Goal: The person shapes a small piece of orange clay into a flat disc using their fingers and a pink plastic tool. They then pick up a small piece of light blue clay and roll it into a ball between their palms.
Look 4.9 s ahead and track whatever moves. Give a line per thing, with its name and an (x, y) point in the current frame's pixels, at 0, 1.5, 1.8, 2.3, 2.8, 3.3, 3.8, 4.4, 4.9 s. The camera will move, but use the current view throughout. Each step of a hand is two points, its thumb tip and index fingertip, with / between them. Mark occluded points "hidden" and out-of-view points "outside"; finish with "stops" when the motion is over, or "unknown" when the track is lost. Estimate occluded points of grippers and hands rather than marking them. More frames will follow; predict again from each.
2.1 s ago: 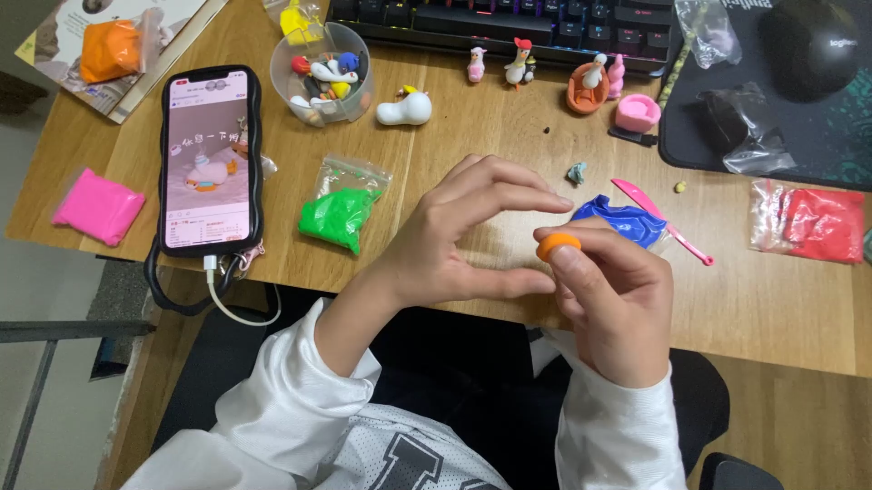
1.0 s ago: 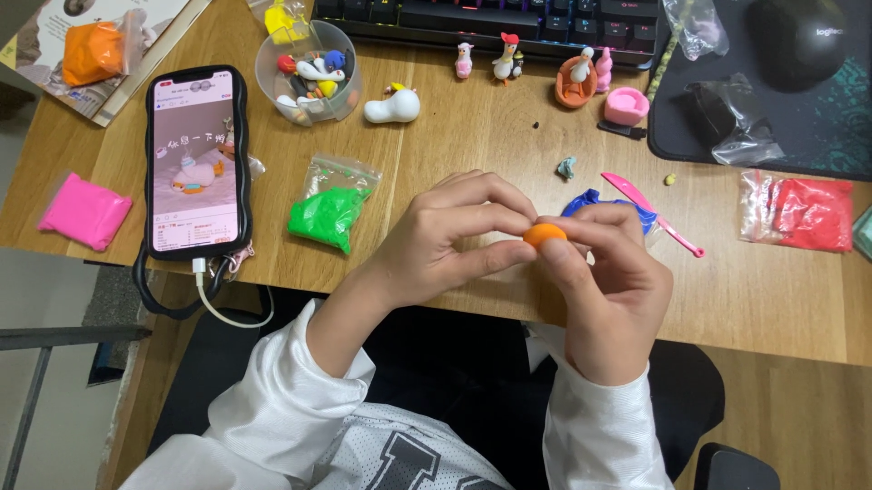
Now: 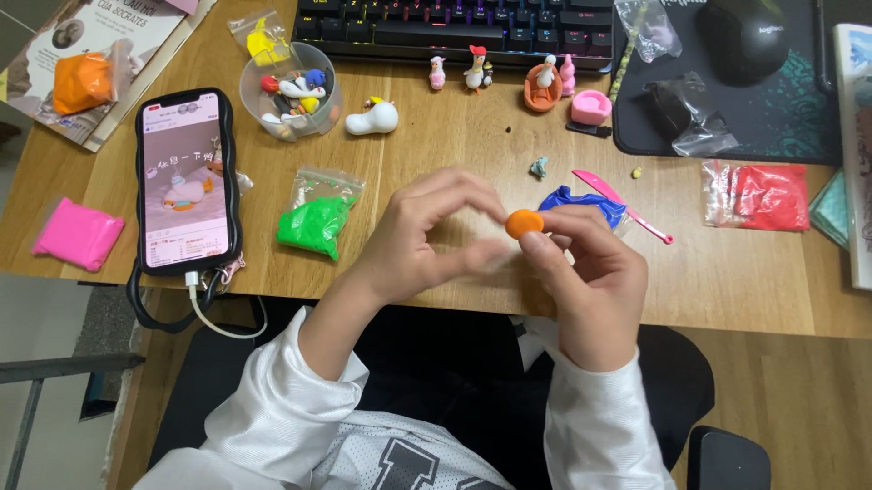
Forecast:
small piece of orange clay: (525, 223) (502, 253) (501, 254) (510, 253) (508, 255) (511, 253) (509, 255) (506, 261) (478, 247)
left hand: (504, 248)/(502, 226) (518, 274)/(520, 237) (518, 272)/(525, 231) (494, 261)/(529, 226) (489, 242)/(521, 238) (505, 277)/(524, 235) (508, 280)/(521, 240) (520, 288)/(527, 240) (489, 265)/(489, 236)
right hand: (526, 234)/(528, 221) (519, 257)/(509, 242) (513, 249)/(503, 254) (528, 247)/(502, 257) (515, 257)/(493, 246) (519, 257)/(496, 250) (521, 259)/(505, 260) (513, 257)/(497, 255) (750, 304)/(774, 280)

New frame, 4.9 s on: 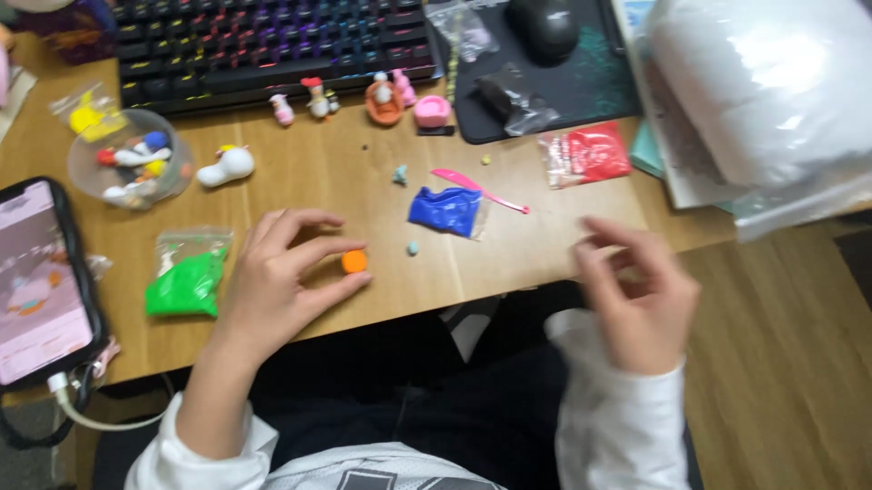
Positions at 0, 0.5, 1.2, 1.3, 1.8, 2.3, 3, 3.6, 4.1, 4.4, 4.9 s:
small piece of orange clay: (354, 261) (354, 266) (354, 266) (354, 266) (354, 266) (354, 266) (350, 263) (346, 261) (333, 261) (326, 261) (313, 261)
pink eyeshadow palette: hidden hidden (732, 94) (732, 94) (707, 100) (621, 240) (236, 248) (391, 188) (231, 250) (194, 253) (252, 176)
large bag of white clay: (766, 88) (766, 88) (829, 61) (866, 53) (862, 82) (860, 108) hidden hidden hidden hidden hidden
left hand: (366, 275)/(359, 249) (384, 325)/(352, 235) (599, 306)/(584, 224) (695, 246)/(674, 159) (704, 127)/(670, 58) (625, 297)/(585, 175) (276, 350)/(159, 155) (345, 271)/(333, 221) (234, 288)/(207, 211) (243, 292)/(238, 238) (294, 284)/(286, 241)
right hand: (582, 246)/(593, 221) (722, 234)/(744, 221) (836, 145)/outside outside (785, 142)/outside (675, 276)/(681, 188) (336, 311)/(272, 154) (458, 240)/(444, 122) (312, 311)/(283, 223) (301, 313)/(273, 232) (408, 234)/(370, 122)

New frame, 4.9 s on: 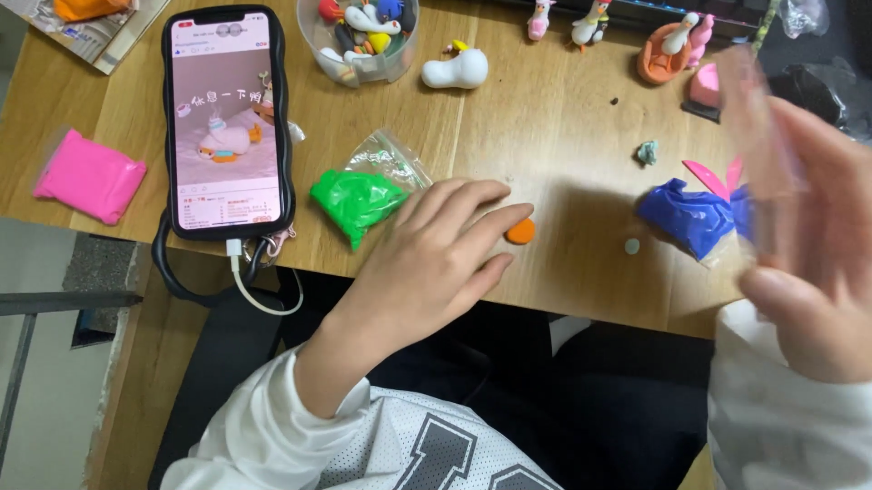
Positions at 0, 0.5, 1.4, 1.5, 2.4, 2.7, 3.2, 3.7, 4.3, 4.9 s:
small piece of orange clay: (520, 230) (533, 249) (574, 325) (592, 326) (590, 363) (585, 366) (582, 358) (586, 358) (585, 359) (581, 339)
pink eyeshadow palette: (760, 170) (750, 247) (815, 316) (829, 315) stops
left hand: (504, 252)/(520, 203) (521, 253)/(529, 238) (565, 319)/(581, 338) (580, 334)/(596, 329) (600, 373)/(610, 363) (600, 364)/(598, 359) (599, 359)/(591, 354) (601, 359)/(597, 355) (600, 357)/(596, 349) (591, 344)/(603, 328)
right hand: (736, 275)/(760, 106) (725, 349)/(782, 187) (745, 350)/(829, 277) unknown

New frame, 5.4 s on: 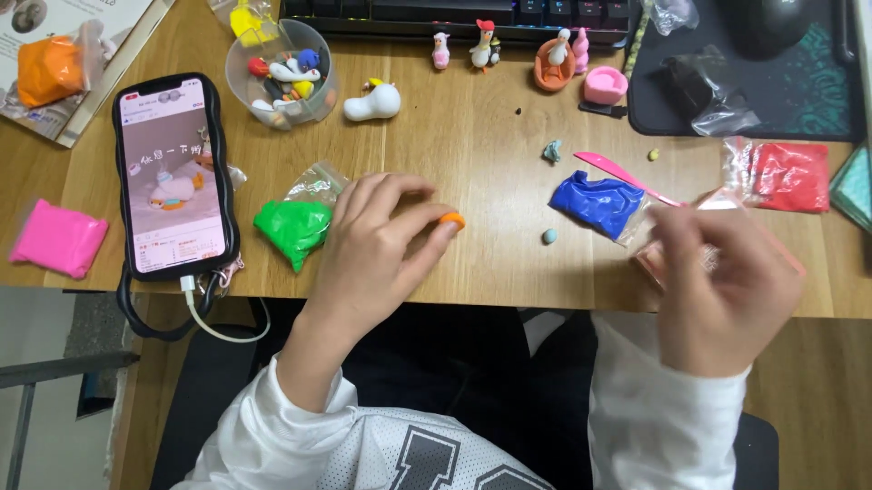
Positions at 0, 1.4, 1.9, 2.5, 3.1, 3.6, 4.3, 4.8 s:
small piece of orange clay: (452, 220) (490, 252) (489, 260) (496, 268) (481, 250) (475, 267) (487, 285) (475, 245)
left hand: (453, 225)/(447, 216) (486, 252)/(495, 256) (480, 256)/(498, 263) (496, 283)/(497, 278) (472, 260)/(499, 255) (455, 267)/(503, 269) (467, 281)/(513, 271) (467, 250)/(498, 246)
right hand: (667, 204)/(661, 222) (532, 312)/(565, 253) (483, 282)/(552, 244) (503, 278)/(541, 219) (496, 254)/(531, 197) (465, 299)/(535, 216) (459, 304)/(520, 226) (473, 289)/(552, 238)

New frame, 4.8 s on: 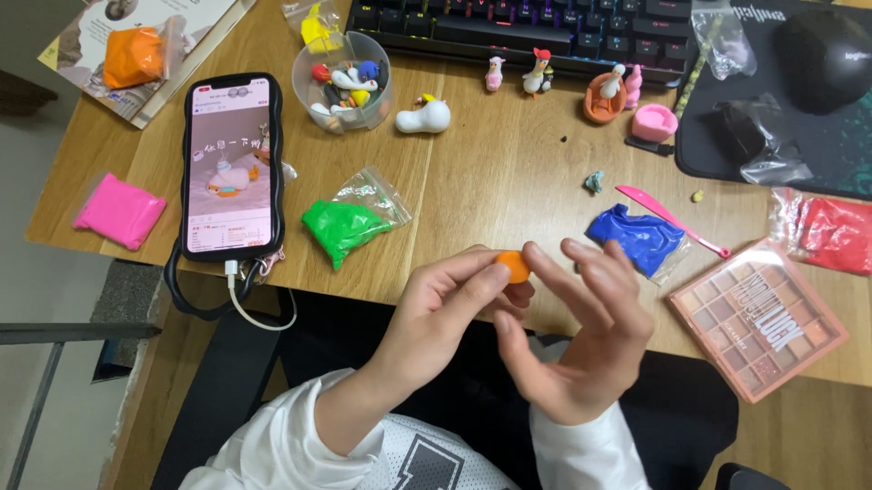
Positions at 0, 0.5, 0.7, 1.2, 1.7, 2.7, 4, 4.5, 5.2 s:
small piece of orange clay: (511, 267) (508, 252) (508, 250) (508, 254) (508, 262) (506, 253) (484, 253) hidden hidden
pink eyeshadow palette: (758, 320) (758, 320) (758, 320) (758, 320) (758, 320) (758, 320) (714, 325) (483, 248) (475, 245)
left hand: (502, 271)/(532, 270) (502, 256)/(532, 246) (507, 262)/(531, 249) (511, 268)/(533, 252) (475, 283)/(481, 219) (504, 315)/(512, 255) (485, 271)/(478, 233) (451, 317)/(454, 255) (443, 295)/(452, 269)
right hand: (504, 309)/(592, 271) (490, 331)/(607, 268) (486, 342)/(600, 266) (497, 336)/(588, 286) (499, 269)/(545, 223) (835, 371)/(819, 359) (679, 411)/(763, 259) (485, 316)/(471, 214) (476, 312)/(460, 216)

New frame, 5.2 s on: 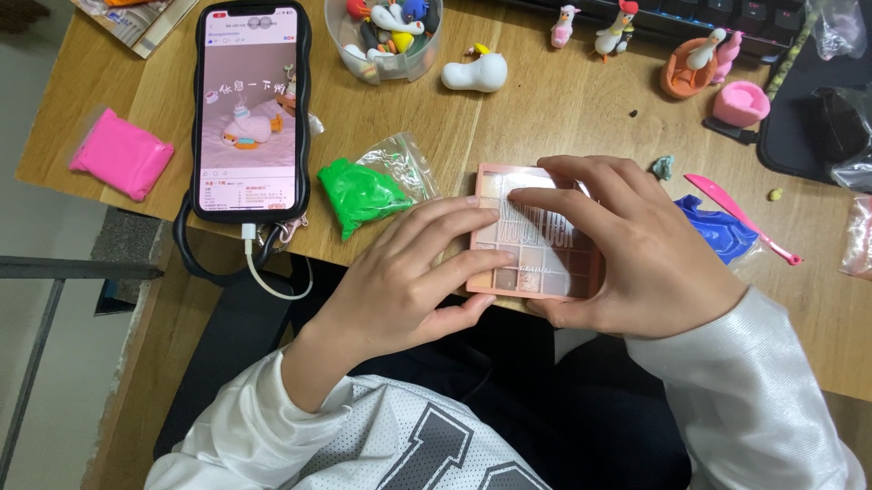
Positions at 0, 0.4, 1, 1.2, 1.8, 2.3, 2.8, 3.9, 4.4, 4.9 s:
small piece of orange clay: hidden hidden hidden (666, 222) (619, 275) (591, 300) (555, 233) (554, 245) stops
pink eyeshadow palette: (537, 233) (538, 233) (562, 228) (715, 213) (635, 264) (869, 359) outside (864, 339) (803, 316) (828, 334)
left hand: (489, 283)/(504, 257) (488, 285)/(503, 258) (458, 300)/(444, 242) (491, 283)/(485, 228) (611, 288)/(628, 233) (572, 306)/(539, 243) (548, 245)/(553, 210) (538, 254)/(524, 204) (544, 260)/(546, 208) (535, 268)/(542, 203)
right hand: (523, 305)/(518, 196) (524, 310)/(515, 198) (558, 317)/(555, 185) (784, 261)/(703, 109) (730, 283)/(625, 189) (845, 426)/(865, 290) (806, 396)/outside (772, 403)/outside (739, 385)/(868, 281) (753, 395)/(871, 290)

